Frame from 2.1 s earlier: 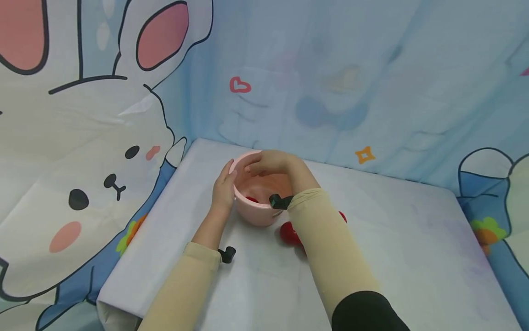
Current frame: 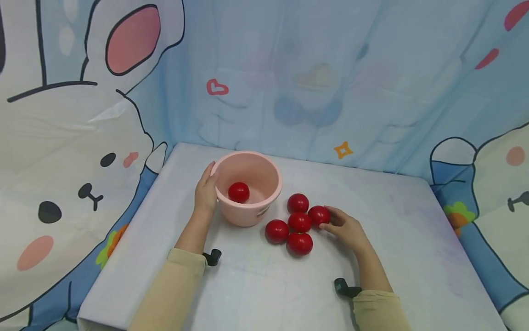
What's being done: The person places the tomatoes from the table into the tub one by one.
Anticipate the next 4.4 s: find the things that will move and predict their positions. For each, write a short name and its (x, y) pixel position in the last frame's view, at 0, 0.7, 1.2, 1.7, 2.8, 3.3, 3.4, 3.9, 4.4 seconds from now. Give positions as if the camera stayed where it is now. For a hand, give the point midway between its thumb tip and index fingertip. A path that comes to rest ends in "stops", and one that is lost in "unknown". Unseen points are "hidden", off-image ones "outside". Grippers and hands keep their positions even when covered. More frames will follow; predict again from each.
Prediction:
red tomato: (319, 217) (323, 184) (298, 158) (268, 151) (236, 168) (233, 180) (234, 180) (256, 199) (256, 199)
right hand: (335, 213) (339, 183) (315, 157) (286, 150) (253, 165) (249, 176) (248, 176) (255, 166) (306, 168)

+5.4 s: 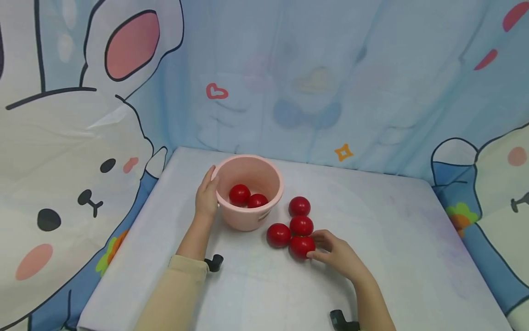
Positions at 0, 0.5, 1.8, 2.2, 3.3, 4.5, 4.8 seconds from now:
red tomato: (303, 246) (303, 245) (310, 241) (310, 238) (312, 220) (305, 184) (297, 174)
right hand: (320, 240) (318, 242) (324, 238) (325, 236) (328, 218) (323, 183) (316, 172)

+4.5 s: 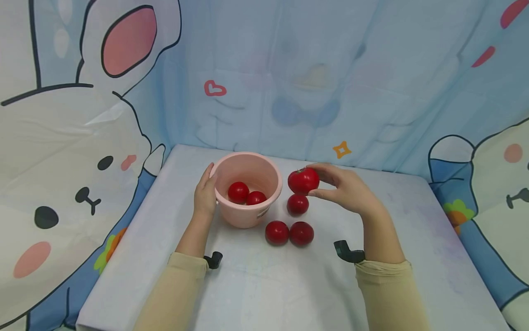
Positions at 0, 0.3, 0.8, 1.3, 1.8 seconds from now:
red tomato: (303, 181) (296, 171) (282, 158) (264, 156) (250, 158)
right hand: (321, 180) (314, 170) (300, 157) (282, 154) (266, 156)

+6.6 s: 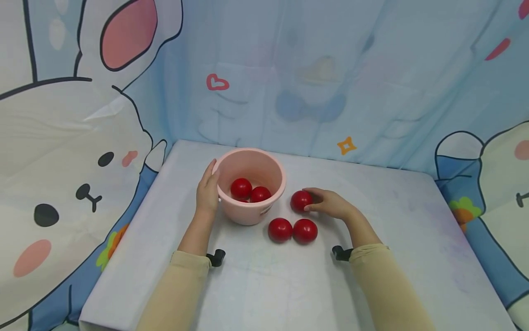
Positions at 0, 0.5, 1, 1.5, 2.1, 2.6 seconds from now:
red tomato: (302, 201) (303, 198) (304, 195) (306, 183) (305, 164) (287, 149)
right hand: (317, 198) (318, 195) (319, 193) (321, 181) (320, 162) (306, 149)

